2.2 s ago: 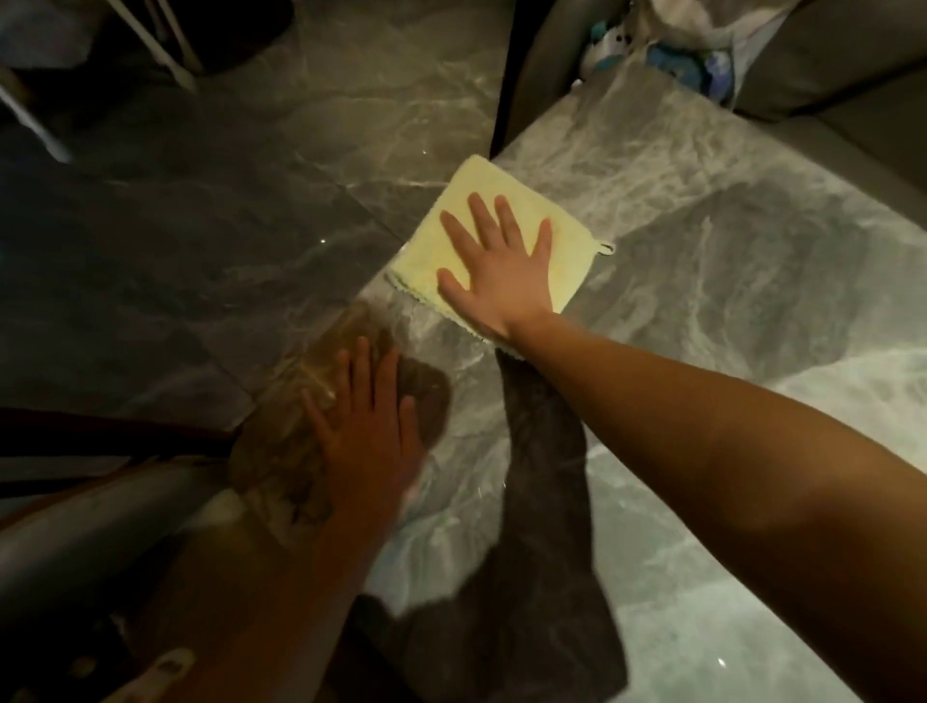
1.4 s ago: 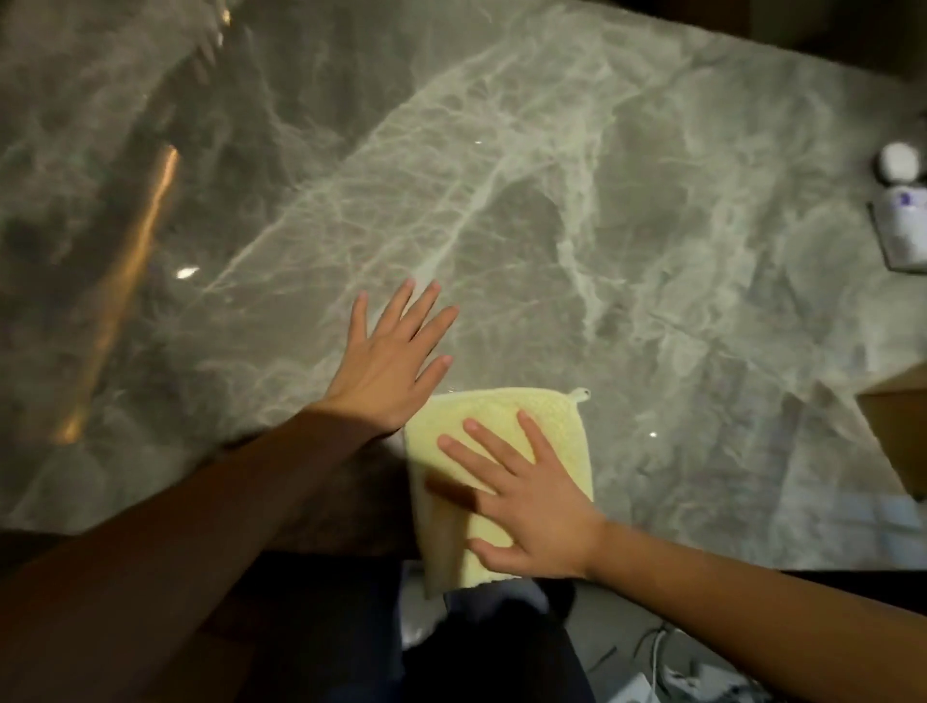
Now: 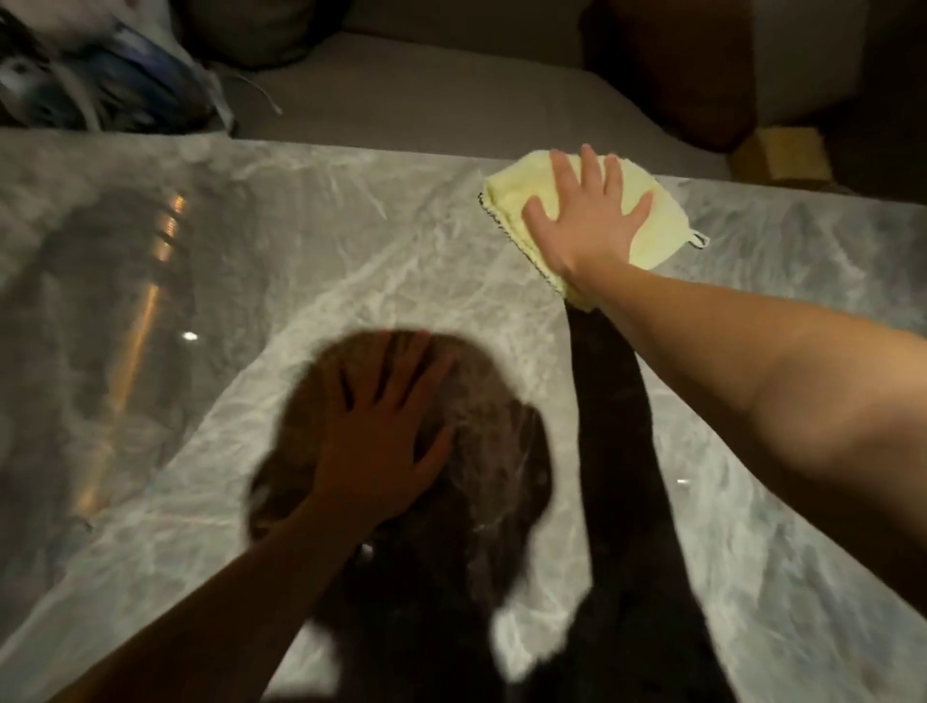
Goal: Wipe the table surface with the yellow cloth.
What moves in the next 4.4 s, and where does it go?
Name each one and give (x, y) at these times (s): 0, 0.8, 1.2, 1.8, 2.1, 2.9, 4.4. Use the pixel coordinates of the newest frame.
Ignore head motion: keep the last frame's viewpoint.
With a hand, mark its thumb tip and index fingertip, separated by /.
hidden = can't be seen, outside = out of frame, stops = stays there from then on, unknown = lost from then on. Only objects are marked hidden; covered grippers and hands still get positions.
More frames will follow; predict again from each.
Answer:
yellow cloth: (587, 225) outside (732, 489) (758, 253) (770, 469) (568, 518) (399, 657)
left hand: (448, 426)/(441, 356) (549, 475)/(563, 408) (618, 419)/(613, 355) (613, 412)/(610, 354) (623, 411)/(622, 350) (368, 387)/(362, 319) (183, 402)/(182, 324)
right hand: (533, 197)/(559, 153) outside/(623, 651) (675, 480)/(700, 413) (708, 250)/(733, 203) (711, 478)/(734, 410) (494, 519)/(532, 450) (309, 686)/(338, 589)

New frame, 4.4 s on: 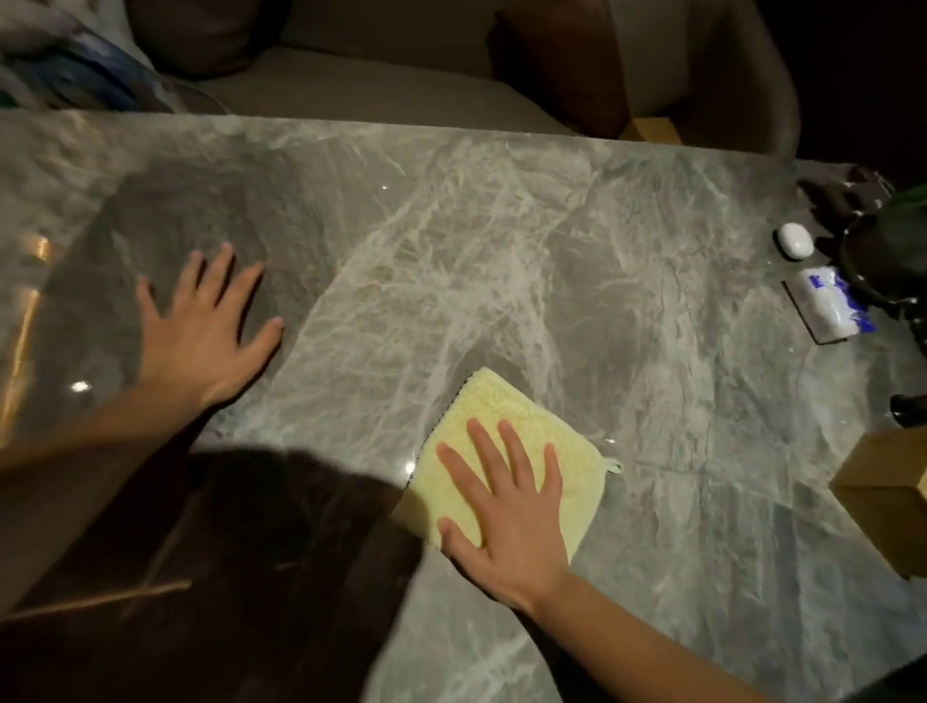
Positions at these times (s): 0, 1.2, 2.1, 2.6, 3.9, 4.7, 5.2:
yellow cloth: (504, 475) (394, 321) (257, 145) (153, 344) outside (7, 641) outside
left hand: (284, 321)/(257, 267) (274, 322)/(252, 264) (75, 341)/(29, 281) outside outside outside (87, 610)/outside
right hand: (440, 516)/(442, 447) (356, 367)/(349, 311) (209, 154)/(219, 106) (130, 410)/(85, 347) outside outside (212, 484)/(169, 464)

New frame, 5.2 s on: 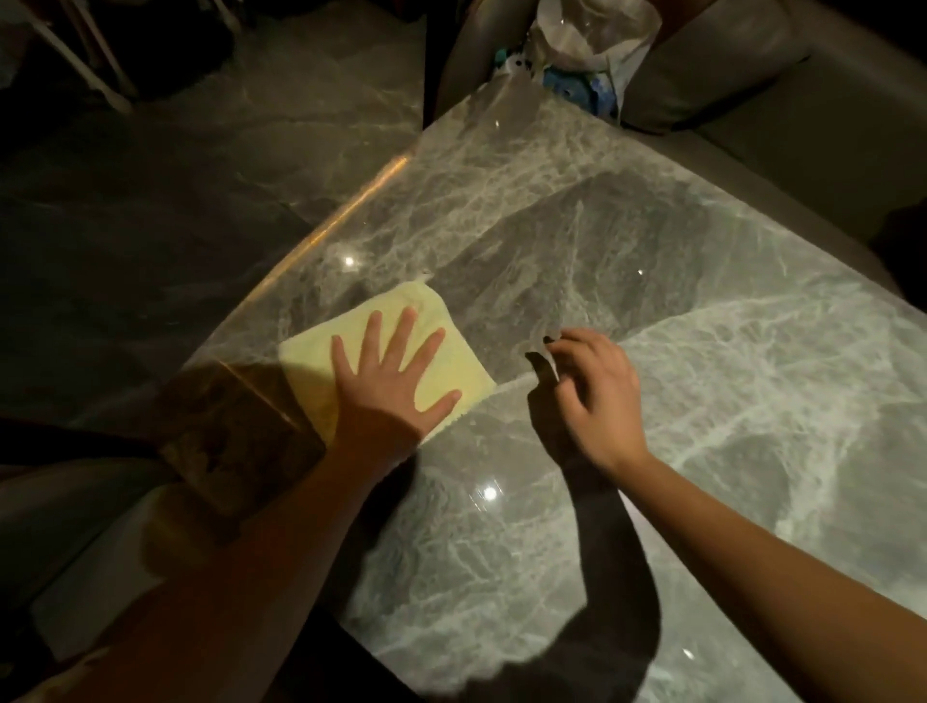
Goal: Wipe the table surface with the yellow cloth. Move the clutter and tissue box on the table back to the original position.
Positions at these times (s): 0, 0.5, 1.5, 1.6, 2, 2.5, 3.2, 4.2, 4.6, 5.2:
yellow cloth: (385, 371) (342, 476) (779, 601) (797, 607) (863, 598) (883, 596) (896, 583) stops
left hand: (450, 386)/(433, 325) (415, 511)/(399, 448) outside/(821, 618) outside/(827, 634) outside/(913, 637) outside outside outside outside outside
right hand: (564, 376)/(549, 346) (580, 382)/(571, 354) (852, 617)/(813, 570) (899, 635)/(858, 574) outside outside outside outside outside outside

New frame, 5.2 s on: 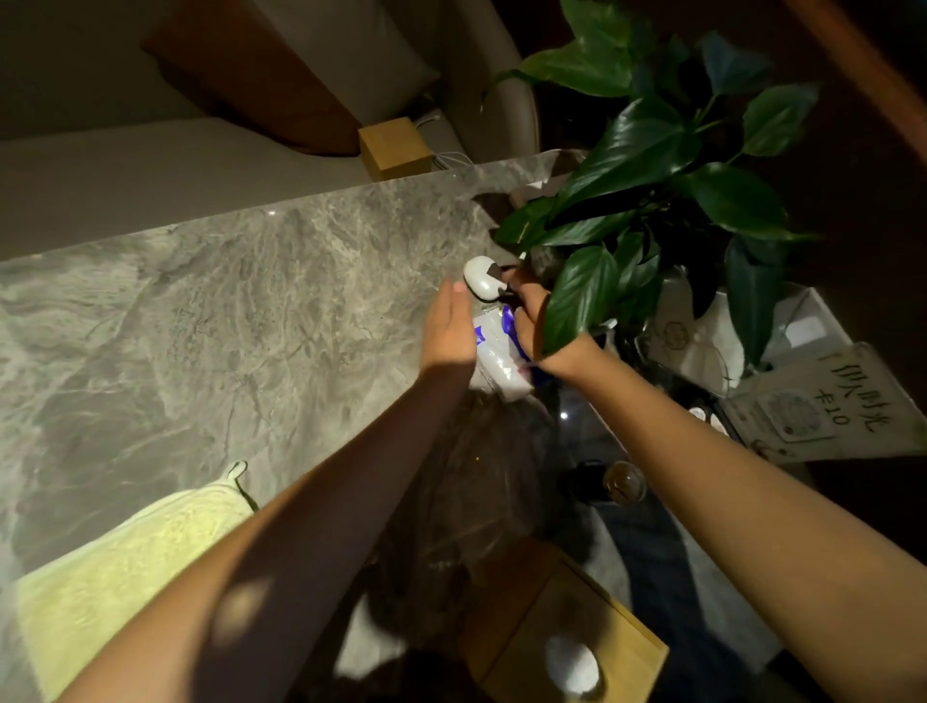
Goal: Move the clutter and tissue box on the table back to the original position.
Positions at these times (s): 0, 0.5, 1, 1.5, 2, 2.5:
dark toothpick holder with tan top: (605, 483) (613, 492) (634, 450) (643, 436) stops
wooden tissue box: (565, 638) (565, 638) (565, 638) (565, 638) (563, 657) (558, 523)
left hand: (460, 289)/(458, 284) (604, 475)/(593, 505) (622, 440)/(610, 460) (576, 451)/(573, 443) (553, 592)/(546, 611) (553, 464)/(555, 469)
right hand: (509, 307)/(501, 288) (654, 458)/(643, 472) (660, 447)/(641, 452) (679, 491)/(674, 504) (636, 647)/(615, 677) (625, 544)/(597, 550)

